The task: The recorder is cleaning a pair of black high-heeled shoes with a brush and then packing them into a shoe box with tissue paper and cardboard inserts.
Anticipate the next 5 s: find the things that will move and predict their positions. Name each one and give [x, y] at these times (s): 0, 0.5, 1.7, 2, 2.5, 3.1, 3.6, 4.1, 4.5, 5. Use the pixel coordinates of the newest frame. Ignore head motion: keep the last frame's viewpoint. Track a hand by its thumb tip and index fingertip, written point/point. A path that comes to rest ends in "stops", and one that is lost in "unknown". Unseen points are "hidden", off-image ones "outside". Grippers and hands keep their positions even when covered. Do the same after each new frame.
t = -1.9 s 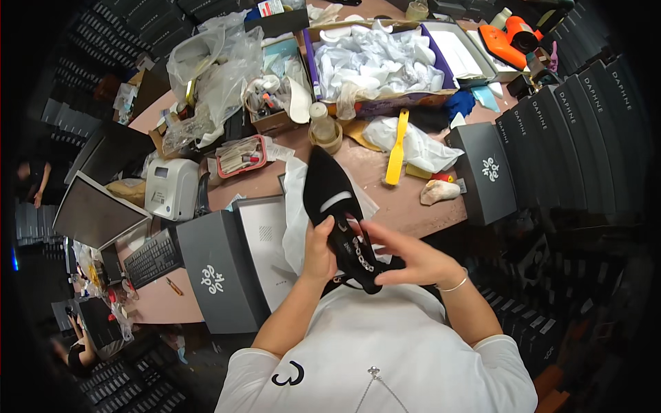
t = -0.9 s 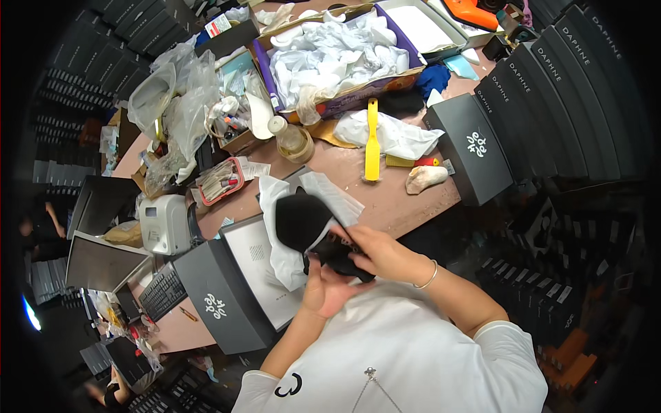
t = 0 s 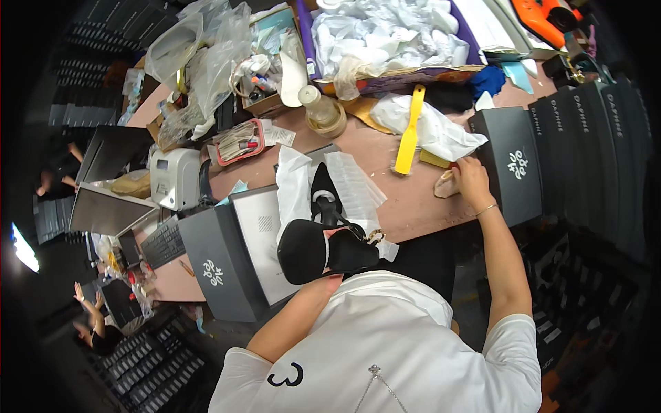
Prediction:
black high-heeled shoe: [322, 251] [328, 233] [292, 239] [299, 262] [283, 256] [289, 225] [262, 230] [316, 215] [322, 214] [300, 226]
small yellow brush with red handle: [438, 159] [450, 170] [322, 241] [323, 259] [308, 256] [358, 235] [417, 186] [403, 197] stops
beige wiping cloth: [350, 77] [350, 77] [350, 77] [350, 77] [350, 77] [350, 77] [350, 77] [350, 77] [350, 87] [419, 173]
left hand: [322, 227]/[341, 227] [315, 213]/[335, 211] [278, 209]/[297, 210] [273, 219]/[296, 220] [263, 210]/[288, 211] [274, 215]/[280, 208] [266, 196]/[289, 195] [322, 198]/[328, 195] [317, 187]/[337, 186] [309, 197]/[324, 197]
right hand: [455, 168]/[459, 166] [467, 176]/[461, 168] [343, 266]/[326, 246] [335, 278]/[321, 262] [327, 266]/[316, 257] [381, 257]/[371, 235] [420, 215]/[421, 197] [415, 126]/[413, 119] [346, 75]/[358, 72] [440, 170]/[436, 172]

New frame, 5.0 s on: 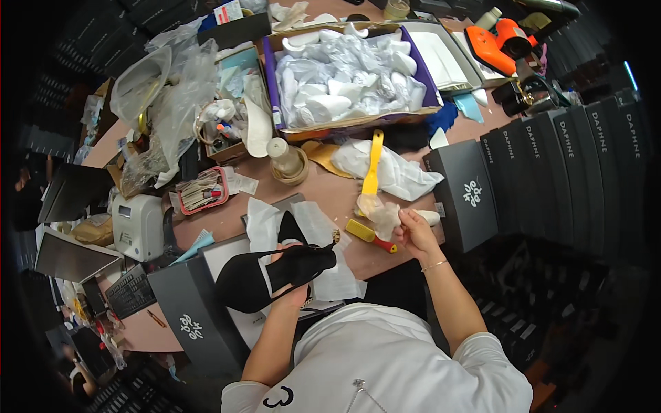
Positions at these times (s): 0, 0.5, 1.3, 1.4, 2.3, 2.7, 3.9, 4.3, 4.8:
black high-heeled shoe: [273, 276] [292, 275] [295, 289] [294, 289] [287, 284] [294, 293] [326, 320] [327, 320] [321, 313]
beige wiping cloth: [380, 214] [376, 209] [323, 169] [316, 167] [347, 170] [296, 165] [366, 304] [366, 305] [346, 323]
clear plastic bottle: [285, 158] [285, 158] [285, 158] [285, 158] [332, 149] [281, 167] stops
left hand: [279, 247]/[293, 246] [288, 254]/[303, 252] [277, 258]/[299, 259] [277, 259]/[298, 259] [276, 270]/[286, 268] [287, 283]/[289, 277] [341, 319]/[343, 306] [334, 317]/[340, 305] [341, 324]/[338, 308]
right hand: [400, 209]/[396, 211] [380, 230]/[378, 224] [318, 160]/[313, 153] [311, 157]/[307, 149] [373, 148]/[379, 137] [297, 162]/[289, 141] [356, 331]/[349, 326] stops

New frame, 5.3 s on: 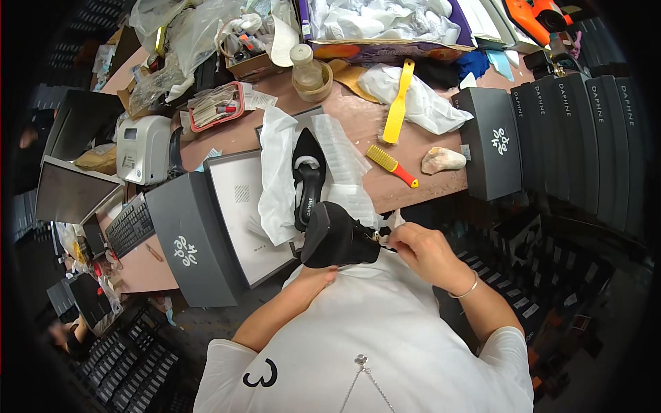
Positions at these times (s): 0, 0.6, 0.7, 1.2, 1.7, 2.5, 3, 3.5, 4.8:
black high-heeled shoe: [338, 236] [342, 237] [344, 239] [350, 246] [337, 241] [308, 229] [266, 210] [262, 220] [292, 216]
beige wiping cloth: [393, 222] [387, 226] [392, 228] [386, 225] [383, 221] [354, 115] [361, 107] stops
left hand: [351, 246]/[350, 228] [352, 248]/[351, 230] [354, 248]/[352, 230] [355, 245]/[354, 227] [347, 242]/[348, 229] [304, 210]/[318, 211] [298, 199]/[316, 198] [299, 202]/[319, 203] [324, 214]/[344, 217]
right hand: [394, 249]/[390, 245] [384, 263]/[377, 257] [372, 260]/[366, 255] [382, 263]/[377, 257] [364, 253]/[359, 247] [370, 106]/[365, 98] [351, 215]/[339, 206] [368, 217]/[365, 216] [350, 273]/[338, 215]

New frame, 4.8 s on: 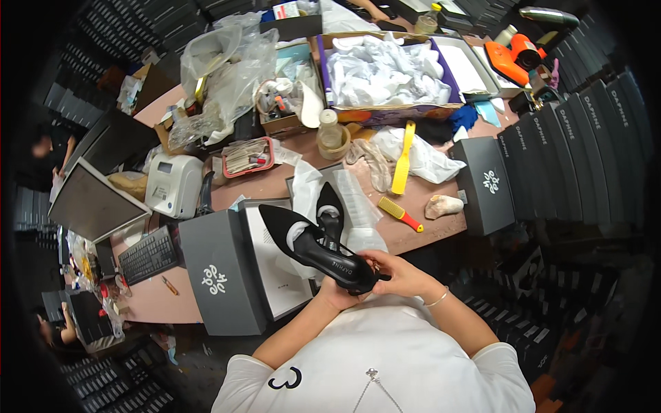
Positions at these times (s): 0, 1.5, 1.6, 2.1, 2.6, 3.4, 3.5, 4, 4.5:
black high-heeled shoe: [318, 252] [456, 231] [448, 225] [465, 203] [441, 225] [410, 245] [413, 235] [387, 227] [404, 229]
white shoe dust bag: [422, 157] [422, 157] [418, 159] [418, 137] [334, 184] [327, 175] [336, 190] [321, 193] [335, 190]
left hand: [344, 252]/[362, 254] [380, 154]/[374, 146] [373, 140]/[363, 130] [366, 126]/[370, 120] [274, 189]/[282, 181] [357, 199]/[357, 190] [349, 225]/[353, 215] [333, 215]/[340, 197] [363, 225]/[368, 205]
right hand: [371, 294]/[358, 251] [486, 254]/[468, 244] [483, 252]/[466, 242] [492, 232]/[477, 220] [470, 247]/[454, 234] [458, 254]/[433, 249] [442, 234]/[419, 230] [428, 223]/[402, 219] [425, 225]/[402, 216]

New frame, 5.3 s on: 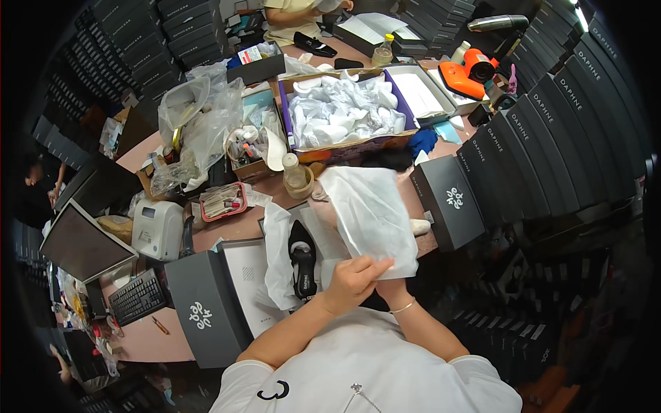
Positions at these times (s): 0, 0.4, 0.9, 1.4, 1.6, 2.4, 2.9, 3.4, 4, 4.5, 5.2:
black high-heeled shoe: [302, 259] [302, 259] [302, 259] [295, 265] [292, 259] [312, 248] [281, 271] [284, 319] [304, 298] [272, 285] [306, 300]
small yellow brush with red handle: [369, 240] [369, 240] [369, 240] [369, 240] [369, 240] [369, 240] [369, 240] [369, 240] [369, 240] [355, 254] [332, 276]
white shoe dust bag: [372, 219] [382, 240] [424, 201] stops
left hand: [373, 275]/[392, 258] [398, 297]/[413, 278] [278, 272]/[285, 266] [285, 265]/[296, 256] [290, 265]/[290, 244] [306, 270]/[306, 233] [283, 277]/[318, 275] [308, 285]/[317, 282] [295, 267]/[314, 283] [280, 253]/[302, 262] [285, 247]/[313, 253]
right hand: [397, 239]/[382, 228] [385, 245]/[378, 237] [327, 292]/[325, 278] [324, 323]/[316, 310] [330, 321]/[316, 281] [332, 330]/[327, 278] [329, 317]/[315, 298] [364, 256]/[369, 218] [395, 212]/[394, 204] [369, 243]/[370, 242] [360, 283]/[341, 266]

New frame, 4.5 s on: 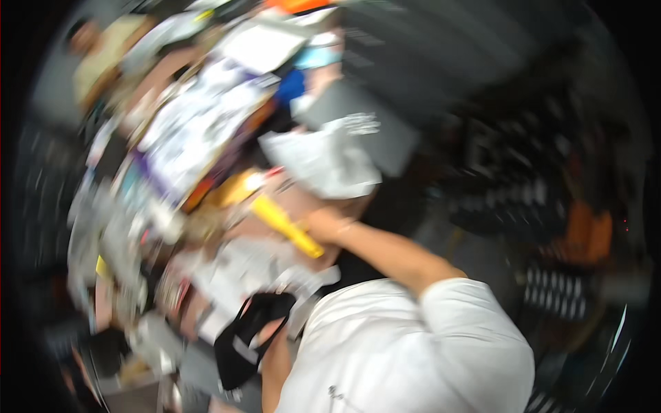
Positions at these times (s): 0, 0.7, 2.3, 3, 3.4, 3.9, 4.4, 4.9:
black high-heeled shoe: [251, 336] [286, 329] [226, 320] [238, 329] [237, 333] [290, 270] [304, 255] [291, 269]
small yellow brush with red handle: [295, 253] [290, 296] [314, 200] [327, 217] stops
white tissue paper: [258, 277] [258, 277] [258, 277] [258, 277] [258, 277] [258, 277] [263, 283] [253, 294]
left hand: [239, 301]/[259, 297] [235, 299]/[261, 286] [222, 292]/[229, 280] [244, 298]/[251, 288] [248, 298]/[251, 293] [311, 274]/[337, 263] [299, 322]/[282, 312] [272, 330]/[258, 323]
right hand: [309, 228]/[311, 225] [317, 289]/[288, 287] [322, 217]/[313, 199] [293, 304]/[277, 280] [291, 275]/[281, 273] [337, 315]/[293, 287] [358, 274]/[324, 248] [344, 256]/[303, 253]

